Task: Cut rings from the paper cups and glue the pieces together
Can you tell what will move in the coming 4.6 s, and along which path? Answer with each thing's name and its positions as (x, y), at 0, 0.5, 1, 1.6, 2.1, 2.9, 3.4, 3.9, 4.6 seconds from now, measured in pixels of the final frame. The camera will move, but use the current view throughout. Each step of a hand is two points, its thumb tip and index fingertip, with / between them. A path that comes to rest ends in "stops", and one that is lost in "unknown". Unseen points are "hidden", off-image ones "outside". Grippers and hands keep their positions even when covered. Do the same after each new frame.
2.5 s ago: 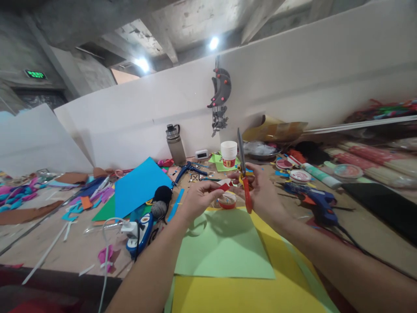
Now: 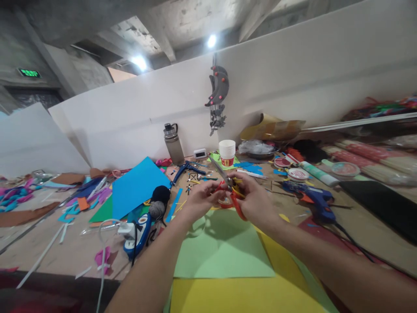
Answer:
red and yellow handled scissors: (231, 188) (237, 181) (245, 175) (242, 176) (239, 180) (232, 194) (228, 198) (229, 198) (230, 194)
red and white paper cup strip: (222, 185) (226, 187) (220, 180) (219, 174) (226, 189) (199, 173) (199, 174) (199, 174) (195, 178)
left hand: (226, 190)/(227, 189) (221, 190)/(224, 190) (211, 186)/(219, 185) (208, 182)/(210, 183) (225, 186)/(220, 182) (200, 172)/(195, 172) (204, 174)/(198, 175) (204, 175)/(198, 172) (191, 167)/(190, 169)
right hand: (223, 194)/(225, 177) (227, 188)/(232, 170) (233, 179)/(241, 165) (230, 187)/(235, 169) (227, 190)/(232, 173) (225, 199)/(220, 189) (222, 202)/(217, 196) (224, 202)/(216, 193) (224, 198)/(220, 191)

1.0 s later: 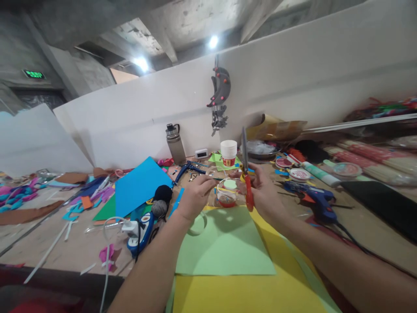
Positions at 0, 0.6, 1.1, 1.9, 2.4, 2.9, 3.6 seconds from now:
red and yellow handled scissors: (247, 175) (244, 175) (240, 179) (233, 193) (230, 197) (230, 197) (232, 193)
red and white paper cup strip: (222, 179) (221, 173) (228, 189) (201, 173) (201, 173) (201, 173) (197, 177)
left hand: (213, 185)/(220, 185) (211, 181)/(212, 183) (226, 185)/(222, 181) (203, 172)/(197, 171) (207, 173)/(200, 174) (206, 175)/(200, 171) (194, 166)/(192, 168)
right hand: (234, 178)/(242, 164) (232, 186)/(236, 169) (228, 189)/(233, 172) (226, 198)/(222, 188) (224, 201)/(219, 195) (226, 201)/(218, 192) (226, 197)/(222, 191)

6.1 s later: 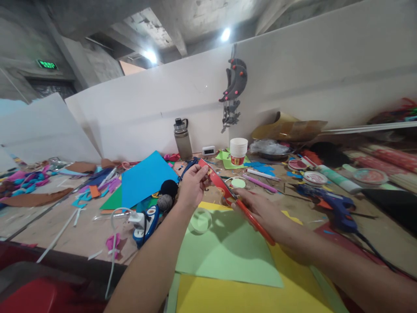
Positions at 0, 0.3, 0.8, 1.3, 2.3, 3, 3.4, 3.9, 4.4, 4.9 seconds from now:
red and yellow handled scissors: (238, 200) (239, 201) (239, 200) (240, 197) (260, 173) (257, 175) (266, 175) (256, 177) stops
red and white paper cup strip: (212, 175) (212, 175) (215, 177) (213, 177) (208, 167) (198, 164) (199, 167) (228, 208) (234, 211) (233, 212)
left hand: (210, 165)/(205, 171) (210, 165)/(206, 171) (215, 168)/(208, 174) (210, 166)/(206, 171) (209, 166)/(214, 167) (198, 161)/(202, 162) (200, 161)/(204, 166) (237, 187)/(237, 181) (237, 197)/(239, 189) (236, 197)/(236, 190)
right hand: (230, 202)/(228, 201) (230, 201)/(226, 203) (229, 201)/(231, 205) (229, 200)/(230, 202) (242, 183)/(247, 180) (240, 189)/(247, 163) (251, 174)/(255, 175) (250, 179)/(239, 182) unknown

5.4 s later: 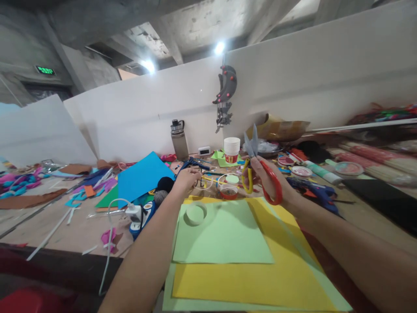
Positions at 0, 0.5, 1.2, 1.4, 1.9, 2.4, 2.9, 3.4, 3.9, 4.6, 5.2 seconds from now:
red and yellow handled scissors: (256, 164) (248, 173) (249, 164) (252, 162) (247, 170) (251, 178) (253, 185) (256, 190) stops
red and white paper cup strip: (201, 178) (205, 156) (218, 159) (217, 160) (214, 163) (213, 162) (214, 163) (226, 174) (229, 182) (231, 175) (226, 178)
left hand: (203, 175)/(200, 174) (196, 163)/(195, 159) (200, 157)/(205, 162) (211, 165)/(215, 168) (209, 164)/(213, 169) (212, 166)/(215, 169) (209, 164)/(210, 167) (224, 177)/(222, 181) (230, 182)/(230, 186) (225, 177)/(229, 177) (228, 182)/(229, 182)
right hand: (248, 159)/(245, 166) (235, 172)/(237, 168) (236, 172)/(235, 167) (238, 170)/(234, 167) (239, 173)/(242, 164) (251, 184)/(255, 180) (244, 179)/(243, 171) (235, 170)/(233, 177) (231, 177)/(234, 182) (237, 166)/(237, 166) (230, 178)/(233, 167)

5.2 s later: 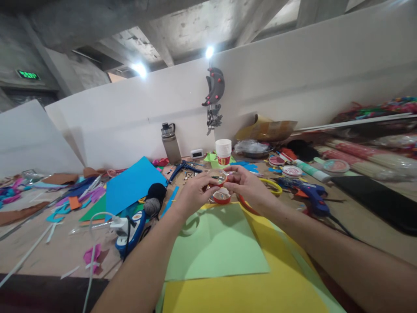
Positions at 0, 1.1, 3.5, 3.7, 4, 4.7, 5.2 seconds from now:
red and white paper cup strip: (218, 183) (208, 170) (205, 172) (205, 172) (208, 173) (205, 172) (203, 172)
blue hot glue gun: (310, 193) (310, 193) (310, 152) (284, 144) (276, 129) (260, 130) (249, 163)
left hand: (220, 187)/(221, 187) (205, 171)/(203, 175) (210, 176)/(209, 176) (211, 177)/(208, 179) (213, 179)/(209, 182) (209, 178)/(206, 180) (208, 175)/(206, 176)
right hand: (221, 183)/(224, 171) (223, 179)/(225, 172) (295, 157)/(304, 160) (270, 156)/(278, 149) (258, 143)/(263, 134) (248, 147)/(248, 139) (240, 173)/(242, 172)

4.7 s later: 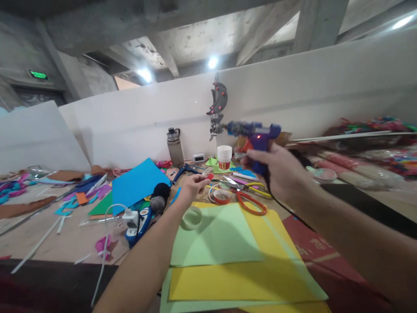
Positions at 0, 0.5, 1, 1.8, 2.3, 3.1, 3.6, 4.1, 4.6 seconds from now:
blue hot glue gun: (257, 139) (247, 167) (243, 172) stops
right hand: (247, 152)/(248, 146) (240, 176)/(241, 174) (239, 182)/(240, 185) (237, 184)/(237, 186) unknown

